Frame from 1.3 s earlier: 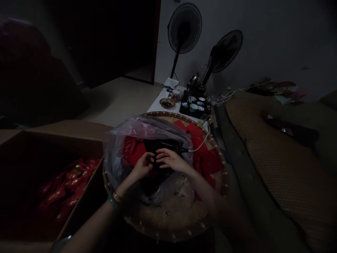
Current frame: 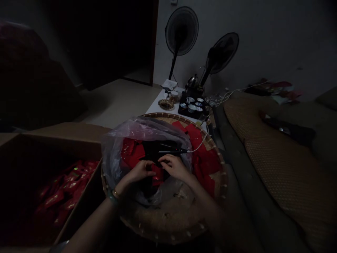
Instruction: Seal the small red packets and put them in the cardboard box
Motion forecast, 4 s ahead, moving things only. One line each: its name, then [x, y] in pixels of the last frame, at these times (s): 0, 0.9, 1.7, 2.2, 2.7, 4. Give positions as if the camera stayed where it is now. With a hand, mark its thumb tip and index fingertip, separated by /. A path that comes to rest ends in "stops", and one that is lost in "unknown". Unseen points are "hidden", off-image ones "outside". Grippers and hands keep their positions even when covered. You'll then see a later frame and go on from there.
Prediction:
small red packet: [157, 175] [155, 172] [160, 167] [160, 171] [161, 168] [157, 169]
left hand: [157, 174]/[158, 170] [154, 176]/[159, 167] [156, 176]/[159, 168] [156, 180]/[159, 175] [157, 181]/[157, 177] [163, 167]/[162, 166]
right hand: [163, 163]/[157, 162] [166, 171]/[164, 167] [166, 165]/[165, 167] [162, 160]/[162, 163] [168, 165]/[169, 167] [161, 159]/[163, 160]

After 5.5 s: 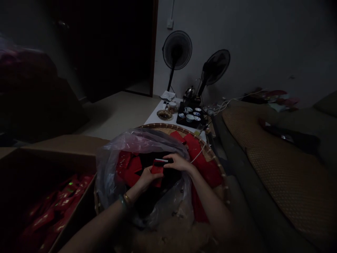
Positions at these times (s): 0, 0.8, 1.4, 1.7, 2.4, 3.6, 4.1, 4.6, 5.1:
small red packet: [132, 179] [132, 179] [132, 179] [132, 179] [132, 179] [132, 179] [132, 179] [154, 173] [160, 178]
left hand: [164, 175]/[161, 170] [168, 176]/[163, 172] [167, 175]/[163, 171] [167, 175]/[163, 171] [166, 176]/[163, 172] [169, 191]/[169, 182] unknown
right hand: [163, 166]/[160, 160] [163, 164]/[161, 160] [165, 164]/[164, 158] [164, 164]/[163, 160] [161, 158]/[161, 155] [163, 161]/[166, 161] [137, 185]/[139, 180] [163, 166]/[158, 167] [163, 170]/[160, 160]

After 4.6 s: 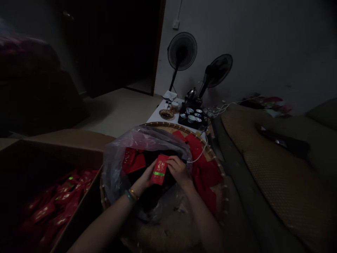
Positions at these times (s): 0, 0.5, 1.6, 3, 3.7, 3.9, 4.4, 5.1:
small red packet: [160, 170] [164, 175] [165, 165] [160, 170] [159, 171] [158, 171] [157, 169] [155, 168]
right hand: [168, 163]/[163, 164] [168, 167]/[165, 158] [170, 166]/[169, 167] [172, 177]/[167, 170] [173, 175]/[169, 171] [174, 173]/[170, 168] [173, 176]/[168, 170] [170, 176]/[167, 167]

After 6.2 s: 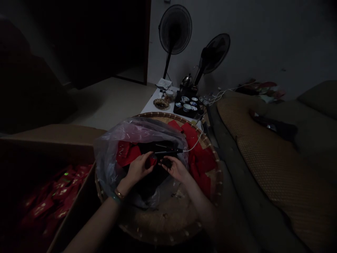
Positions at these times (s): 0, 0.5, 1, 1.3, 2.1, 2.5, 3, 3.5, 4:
left hand: [152, 166]/[153, 153] [152, 167]/[156, 155] [153, 168]/[156, 161] [152, 166]/[156, 163] [153, 169]/[151, 171] [150, 166]/[150, 165] stops
right hand: [169, 158]/[166, 158] [163, 163]/[162, 154] [159, 162]/[159, 153] [159, 163]/[158, 155] [160, 162]/[154, 157] [158, 164]/[152, 156] [155, 162]/[151, 156] [156, 162]/[151, 160] [157, 157]/[153, 156]

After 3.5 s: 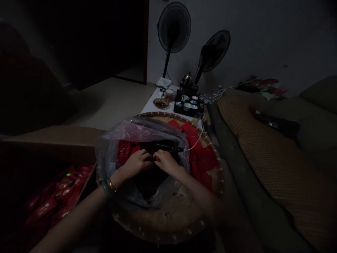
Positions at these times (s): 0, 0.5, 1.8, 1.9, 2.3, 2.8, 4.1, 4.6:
left hand: [152, 165]/[151, 165] [151, 165]/[152, 165] [151, 167]/[154, 165] [150, 167]/[154, 165] [150, 168]/[152, 167] [150, 170]/[152, 154] [157, 172]/[156, 167] [158, 171]/[157, 166]
right hand: [157, 161]/[152, 159] [158, 156]/[154, 155] [157, 155]/[157, 153] [162, 153]/[161, 152] [153, 166]/[150, 162] [153, 166]/[152, 168] [159, 169]/[158, 168] [162, 166]/[159, 165]

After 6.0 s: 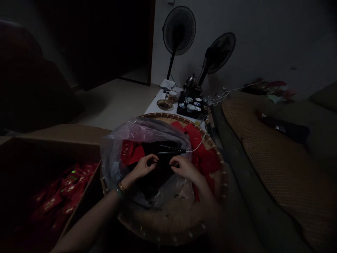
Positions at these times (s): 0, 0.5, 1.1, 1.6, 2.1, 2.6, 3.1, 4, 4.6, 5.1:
small red packet: [152, 164] [155, 164] [156, 168] [155, 169] [154, 165] [153, 162] [164, 162] stops
left hand: [156, 164]/[158, 161] [157, 167]/[158, 160] [156, 162]/[155, 161] [162, 169]/[161, 165] [160, 166]/[158, 163] [159, 162]/[158, 160] [171, 160]/[167, 157] [169, 163]/[167, 160] stops
right hand: [172, 166]/[169, 164] [160, 171]/[158, 165] [161, 164]/[159, 162] [160, 159]/[159, 157] [162, 150]/[162, 145] [168, 152]/[165, 142] [165, 153]/[163, 148] [167, 153]/[166, 147] [167, 152]/[165, 147] [168, 151]/[168, 144]

